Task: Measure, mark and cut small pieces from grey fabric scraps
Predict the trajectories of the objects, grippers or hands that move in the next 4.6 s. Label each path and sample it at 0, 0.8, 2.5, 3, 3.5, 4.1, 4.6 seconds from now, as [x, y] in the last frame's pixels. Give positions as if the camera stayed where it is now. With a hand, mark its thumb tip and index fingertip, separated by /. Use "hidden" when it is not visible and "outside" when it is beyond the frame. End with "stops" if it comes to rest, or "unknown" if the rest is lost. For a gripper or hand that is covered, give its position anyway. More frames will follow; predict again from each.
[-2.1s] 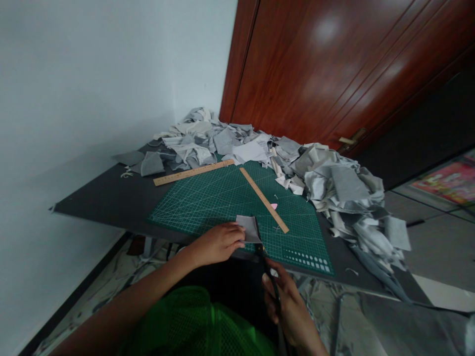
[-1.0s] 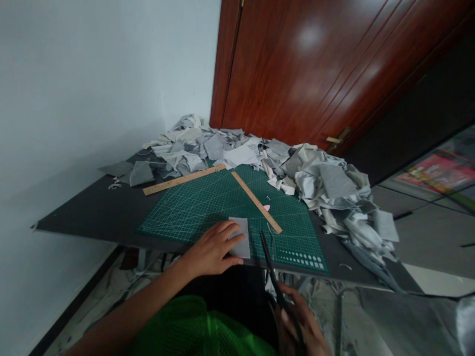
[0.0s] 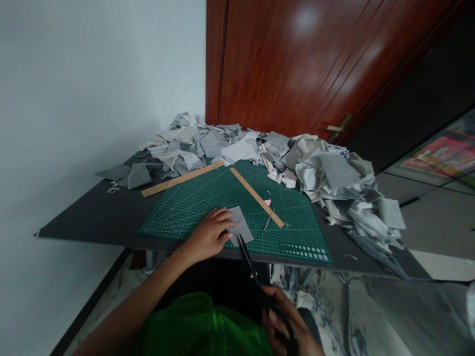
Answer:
black scissors: [260, 288] [257, 298] [264, 295] hidden hidden [249, 286] [249, 286]
small grey fabric square: [237, 226] [237, 227] [227, 226] stops
left hand: [228, 232]/[237, 227] [222, 225]/[235, 225] [228, 226]/[231, 212] [233, 239]/[234, 235] stops
right hand: [269, 309]/[259, 292] [270, 329]/[253, 307] [277, 322]/[261, 300] unknown

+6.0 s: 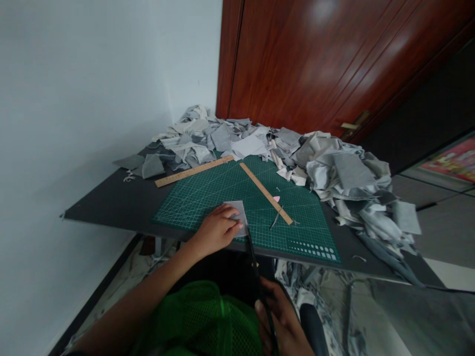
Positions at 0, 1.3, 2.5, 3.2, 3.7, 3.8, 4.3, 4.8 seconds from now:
black scissors: [258, 277] [258, 271] [254, 263] [254, 262] [255, 263] [255, 263] [260, 268] [265, 269]
left hand: [241, 225]/[239, 233] [236, 224]/[241, 226] [237, 224]/[241, 228] [238, 223]/[241, 225] [236, 222]/[242, 217] [238, 225]/[243, 212] [241, 229]/[246, 222] [241, 232]/[246, 222]
right hand: [258, 297]/[256, 281] [261, 287]/[257, 275] [254, 278]/[255, 265] [253, 279]/[253, 265] [254, 278]/[253, 266] [257, 278]/[255, 267] [265, 283]/[260, 272] [273, 287]/[266, 275]

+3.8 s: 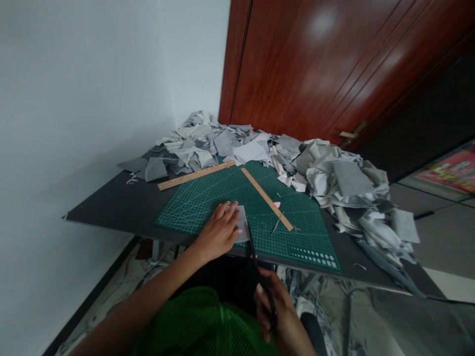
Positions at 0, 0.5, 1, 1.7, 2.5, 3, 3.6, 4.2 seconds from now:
black scissors: [257, 269] [262, 274] [266, 276] [259, 265] stops
left hand: [239, 229]/[244, 217] [243, 234]/[247, 227] stops
right hand: [259, 284]/[256, 273] [266, 290]/[261, 278] [275, 294]/[267, 282] [261, 279]/[260, 268] [259, 280]/[258, 268] [259, 282]/[258, 269] stops

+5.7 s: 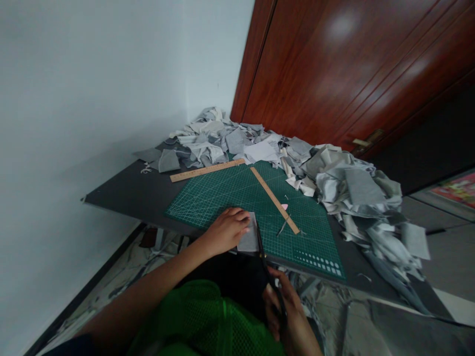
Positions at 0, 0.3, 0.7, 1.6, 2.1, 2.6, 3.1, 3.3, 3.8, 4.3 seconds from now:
left hand: [248, 231]/[251, 227] [248, 230]/[252, 227] [248, 230]/[251, 228] [248, 230]/[251, 228] [248, 230]/[252, 228] [248, 230]/[250, 228] [248, 229]/[251, 228] [248, 231]/[253, 228] [253, 258]/[252, 228] [249, 231]/[244, 234]
right hand: [270, 283]/[266, 271] [266, 284]/[266, 270] [266, 286]/[265, 272] [266, 291]/[265, 273] [265, 290]/[264, 274] [265, 286]/[264, 275] [269, 279]/[266, 269] [272, 276]/[268, 268] stops

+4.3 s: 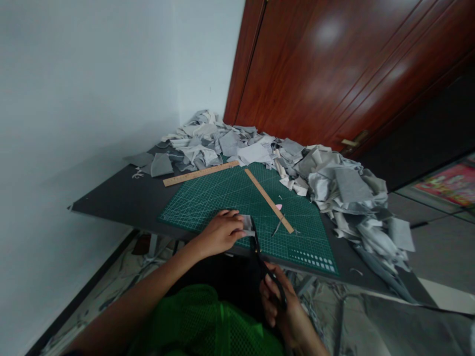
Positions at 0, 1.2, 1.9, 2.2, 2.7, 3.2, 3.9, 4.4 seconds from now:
small grey fabric square: [243, 226] [241, 235] stops
left hand: [245, 234]/[240, 237] [243, 231]/[245, 233] [242, 230]/[246, 232] [243, 230]/[244, 235] [242, 230]/[243, 235] [242, 230]/[243, 236] [243, 232]/[244, 234] [241, 230]/[246, 226]
right hand: [268, 275]/[263, 267] [258, 276]/[257, 266] [258, 279]/[258, 266] [257, 278]/[258, 266] [257, 278]/[258, 266] [257, 278]/[257, 266] [263, 277]/[260, 270] [262, 277]/[261, 267]

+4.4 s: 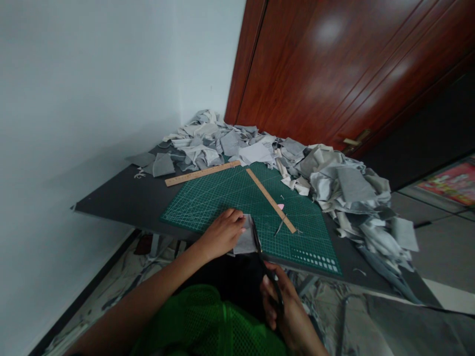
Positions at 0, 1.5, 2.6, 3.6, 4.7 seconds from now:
black scissors: [263, 264] [260, 264] [260, 263] [296, 271] hidden
small grey fabric square: [243, 233] [242, 234] [243, 234] [246, 231] [244, 222]
thin grey fabric strip: [258, 238] [258, 238] [258, 238] [298, 235] [302, 232]
right hand: [265, 276]/[263, 266] [256, 276]/[259, 263] [262, 272]/[260, 264] [297, 282]/[293, 275] unknown

